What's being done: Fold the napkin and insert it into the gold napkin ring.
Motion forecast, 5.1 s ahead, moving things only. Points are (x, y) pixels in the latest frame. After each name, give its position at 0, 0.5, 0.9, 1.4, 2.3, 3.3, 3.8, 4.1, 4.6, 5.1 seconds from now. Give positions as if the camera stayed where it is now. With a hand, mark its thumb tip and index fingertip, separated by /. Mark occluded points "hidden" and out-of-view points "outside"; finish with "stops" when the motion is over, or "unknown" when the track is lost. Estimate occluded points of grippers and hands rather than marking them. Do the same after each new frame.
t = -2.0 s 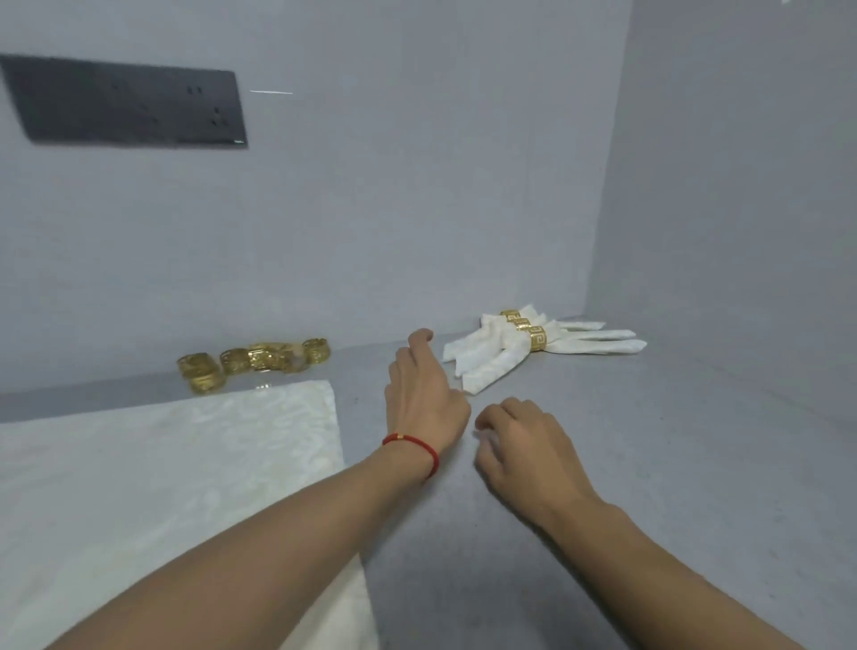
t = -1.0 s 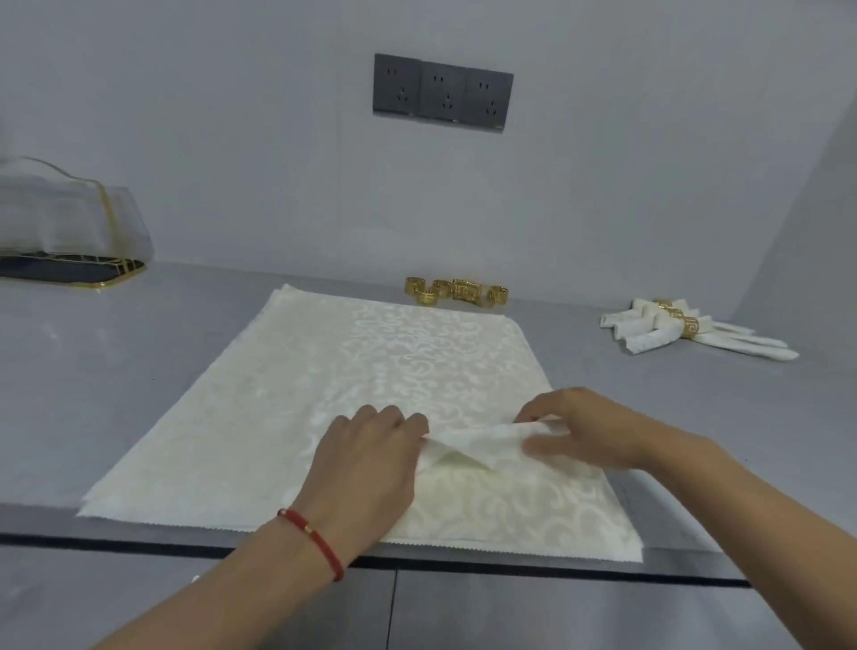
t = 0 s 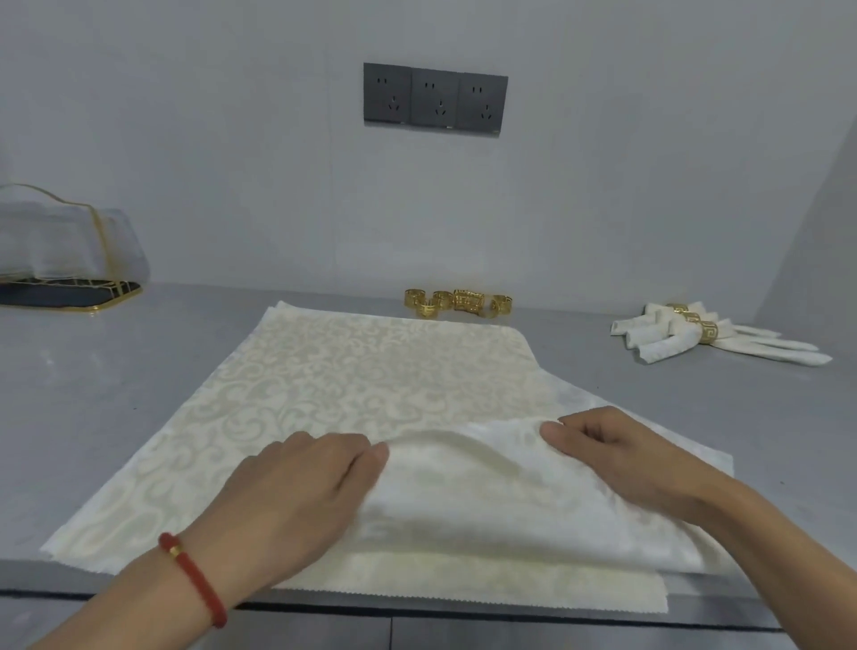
cream patterned cloth napkin: (435, 449) (437, 412) (443, 411) (446, 426) (444, 434) (439, 431) (442, 433) (441, 432) (444, 435) (447, 429)
left hand: (385, 438)/(336, 488) (387, 335)/(381, 348) (415, 334)/(410, 319) (451, 347)/(454, 338) (445, 344)/(448, 326) (434, 327)/(436, 328) (429, 327)/(437, 329) (440, 330)/(441, 330) (431, 330)/(440, 338) (441, 331)/(442, 335)
right hand: (542, 422)/(600, 448) (492, 346)/(505, 360) (474, 343)/(472, 338) (467, 362)/(463, 353) (465, 329)/(458, 330) (461, 328)/(458, 324) (475, 334)/(468, 343) (465, 321)/(458, 331) (465, 333)/(456, 335) (469, 336)/(466, 342)

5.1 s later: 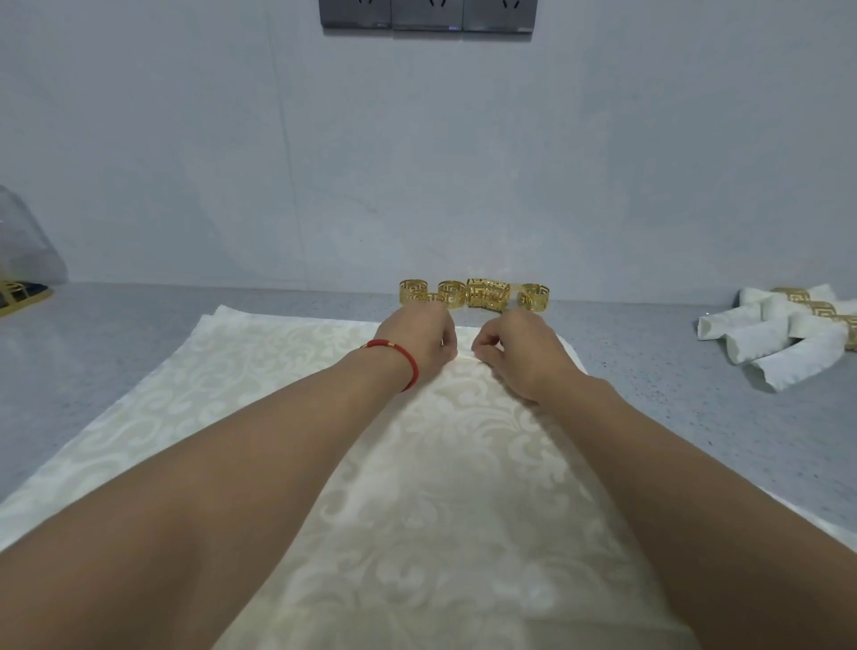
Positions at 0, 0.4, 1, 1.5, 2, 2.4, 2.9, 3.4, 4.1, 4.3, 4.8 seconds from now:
cream patterned cloth napkin: (462, 476) (466, 476) (469, 480) (466, 476) (470, 480) (468, 476) (464, 482) (468, 490) stops
left hand: (449, 345)/(451, 350) (429, 356)/(448, 369) (431, 351)/(445, 355) (422, 362)/(431, 374) (427, 369)/(436, 384) (419, 368)/(428, 376) (403, 381)/(421, 391) (411, 386)/(433, 382) (395, 395)/(421, 386) (381, 418)/(411, 415) (385, 410)/(399, 406)
right hand: (491, 351)/(487, 360) (497, 367)/(479, 356) (499, 357)/(487, 360) (493, 364)/(485, 354) (514, 380)/(496, 386) (513, 373)/(505, 376) (523, 386)/(520, 397) (523, 411)/(515, 402) (533, 428)/(525, 418) (536, 433)/(532, 436) (539, 431)/(529, 429)

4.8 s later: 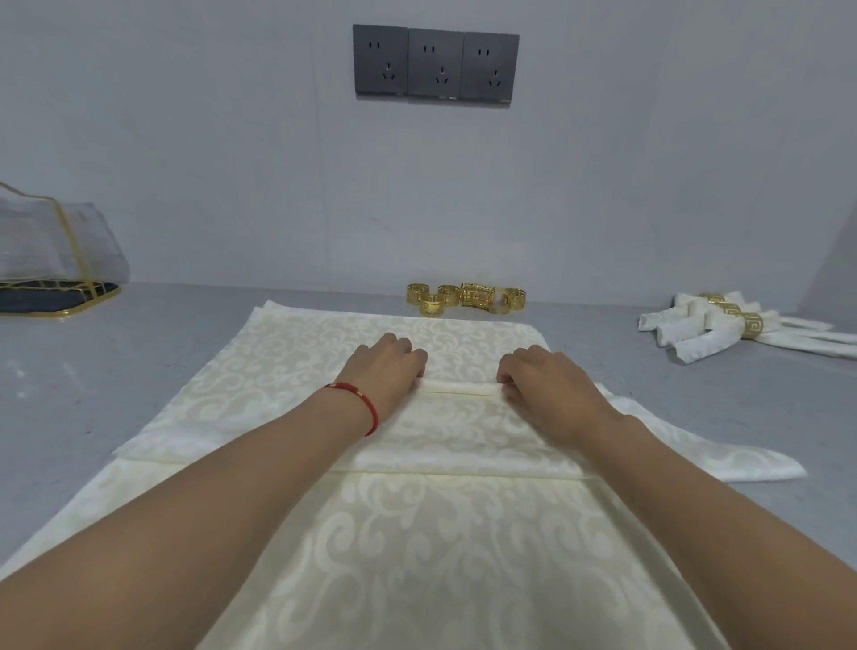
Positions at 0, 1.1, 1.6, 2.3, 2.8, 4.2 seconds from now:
cream patterned cloth napkin: (462, 426) (467, 432) (462, 438) (458, 442) (465, 452) (442, 485)
left hand: (405, 368)/(414, 366) (396, 389)/(413, 388) (406, 386)/(417, 390) (402, 414)/(408, 411) (397, 408)/(410, 415) (377, 495)/(432, 464)
right hand: (512, 382)/(505, 380) (526, 386)/(507, 389) (527, 401)/(519, 408) (546, 444)/(541, 439) (544, 443)/(530, 436) (454, 414)/(463, 391)

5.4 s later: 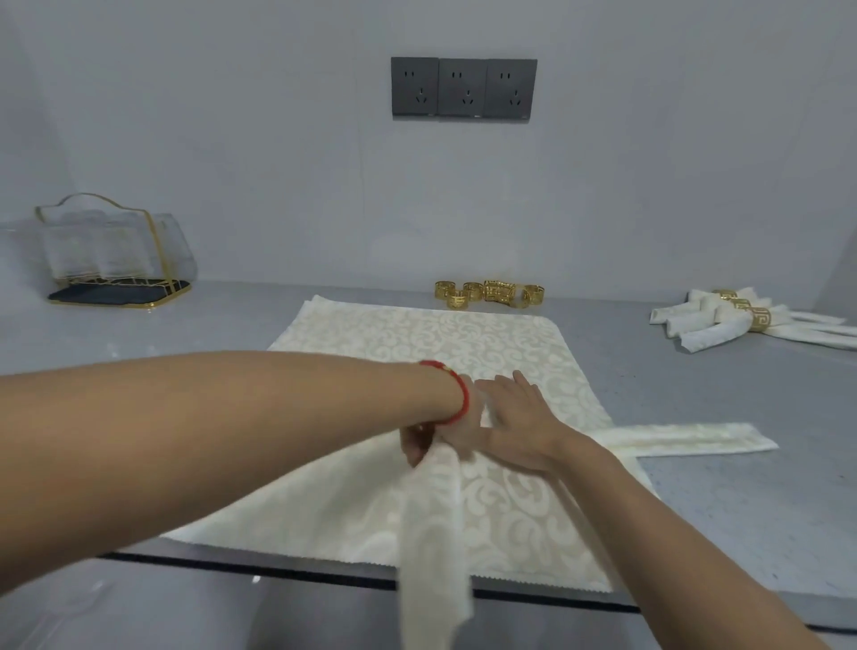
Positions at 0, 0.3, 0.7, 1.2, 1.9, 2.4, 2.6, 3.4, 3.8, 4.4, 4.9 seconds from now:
cream patterned cloth napkin: (469, 440) (477, 442) (507, 440) (518, 441) (500, 446) (493, 438) (498, 438) (507, 422) (510, 414) (413, 323) (419, 319)
gold napkin ring: (458, 300) (458, 300) (458, 300) (458, 300) (458, 300) (458, 300) (458, 300) (458, 300) (458, 300) (457, 298) (507, 281)
left hand: (456, 440)/(440, 435) (444, 431)/(455, 441) (474, 428)/(454, 437) (469, 430)/(451, 421) (471, 430)/(452, 432) (486, 422)/(466, 431) (495, 439)/(479, 426) (502, 438)/(487, 417) (494, 425)/(489, 408) (388, 353)/(390, 336) (392, 356)/(393, 337)
right hand: (449, 433)/(472, 382) (452, 416)/(473, 384) (517, 408)/(516, 419) (530, 425)/(551, 415) (519, 444)/(546, 435) (501, 444)/(529, 429) (503, 442)/(510, 413) (507, 426)/(503, 416) (515, 421)/(507, 410) (463, 299)/(463, 291) (506, 279)/(510, 281)

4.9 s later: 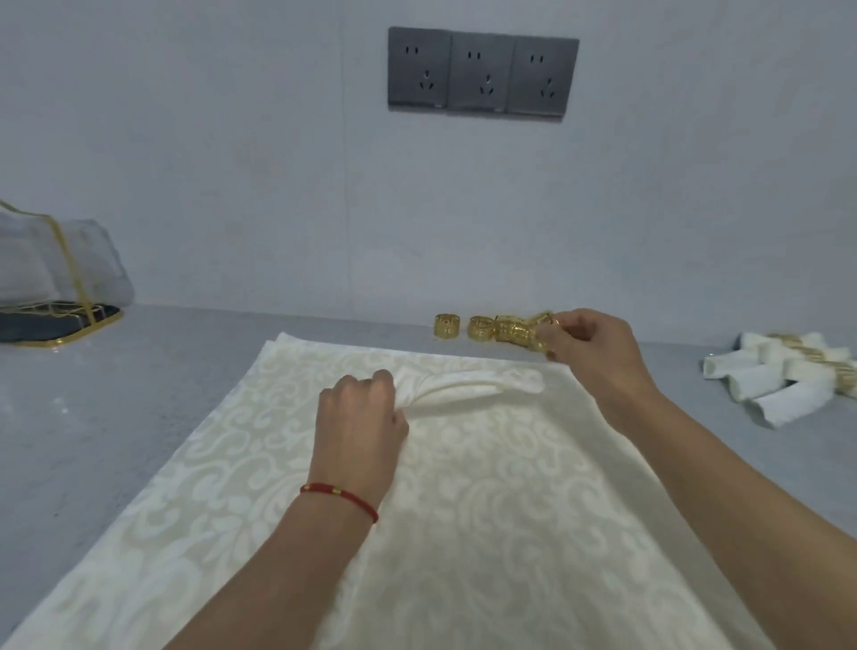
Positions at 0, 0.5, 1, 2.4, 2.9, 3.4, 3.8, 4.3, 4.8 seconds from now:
cream patterned cloth napkin: (422, 386) (467, 401) (482, 419) (495, 422) (503, 421) (529, 438) (523, 441) (501, 456) (520, 445)
gold napkin ring: (544, 332) (603, 418) (571, 460) (536, 438) (543, 434) (566, 449) (557, 447) (542, 466) (495, 442)
left hand: (382, 436)/(384, 419) (413, 446)/(410, 437) (436, 438)/(432, 435) (457, 444)/(459, 444) (466, 445)/(467, 444) (465, 437)/(490, 458) (487, 435)/(487, 459) (564, 480)/(552, 421) (503, 471)/(505, 415)
right hand: (540, 329)/(545, 332) (598, 422)/(614, 394) (566, 500)/(570, 438) (536, 424)/(528, 413) (556, 433)/(572, 432) (556, 441)/(551, 461) (552, 440)/(547, 457) (536, 454)/(535, 465) (567, 454)/(560, 458)

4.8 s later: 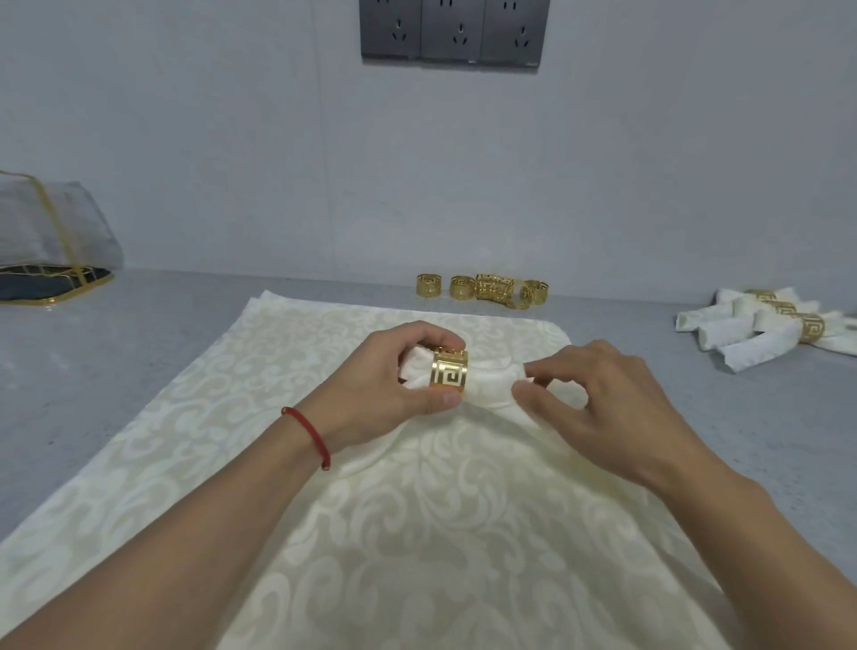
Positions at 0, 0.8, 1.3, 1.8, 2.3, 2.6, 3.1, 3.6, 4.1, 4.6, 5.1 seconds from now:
cream patterned cloth napkin: (478, 379) (452, 377) (490, 359) (648, 366) (795, 390) (822, 406) (828, 354) (808, 349) stops
gold napkin ring: (449, 371) (479, 371) (532, 344) (705, 351) (850, 378) outside outside (845, 344) stops
cream patterned cloth napkin: (402, 462) (402, 462) (402, 462) (402, 462) (402, 462) (402, 462) (402, 462) (402, 462) (402, 462) (402, 462) (358, 454)
left hand: (459, 400)/(462, 351) (454, 379)/(456, 343) (512, 328)/(512, 324) (697, 337)/(676, 332) (830, 373)/(787, 375) (835, 394)/(819, 389) (837, 330)/(823, 328) (776, 304)/(773, 296) (614, 449)/(636, 434) outside (417, 578)/(438, 602)
right hand: (517, 383)/(514, 390) (503, 373)/(509, 345) (562, 338)/(546, 348) (770, 350)/(723, 348) outside outside outside outside (747, 477)/(744, 472) outside (531, 587)/(516, 488)

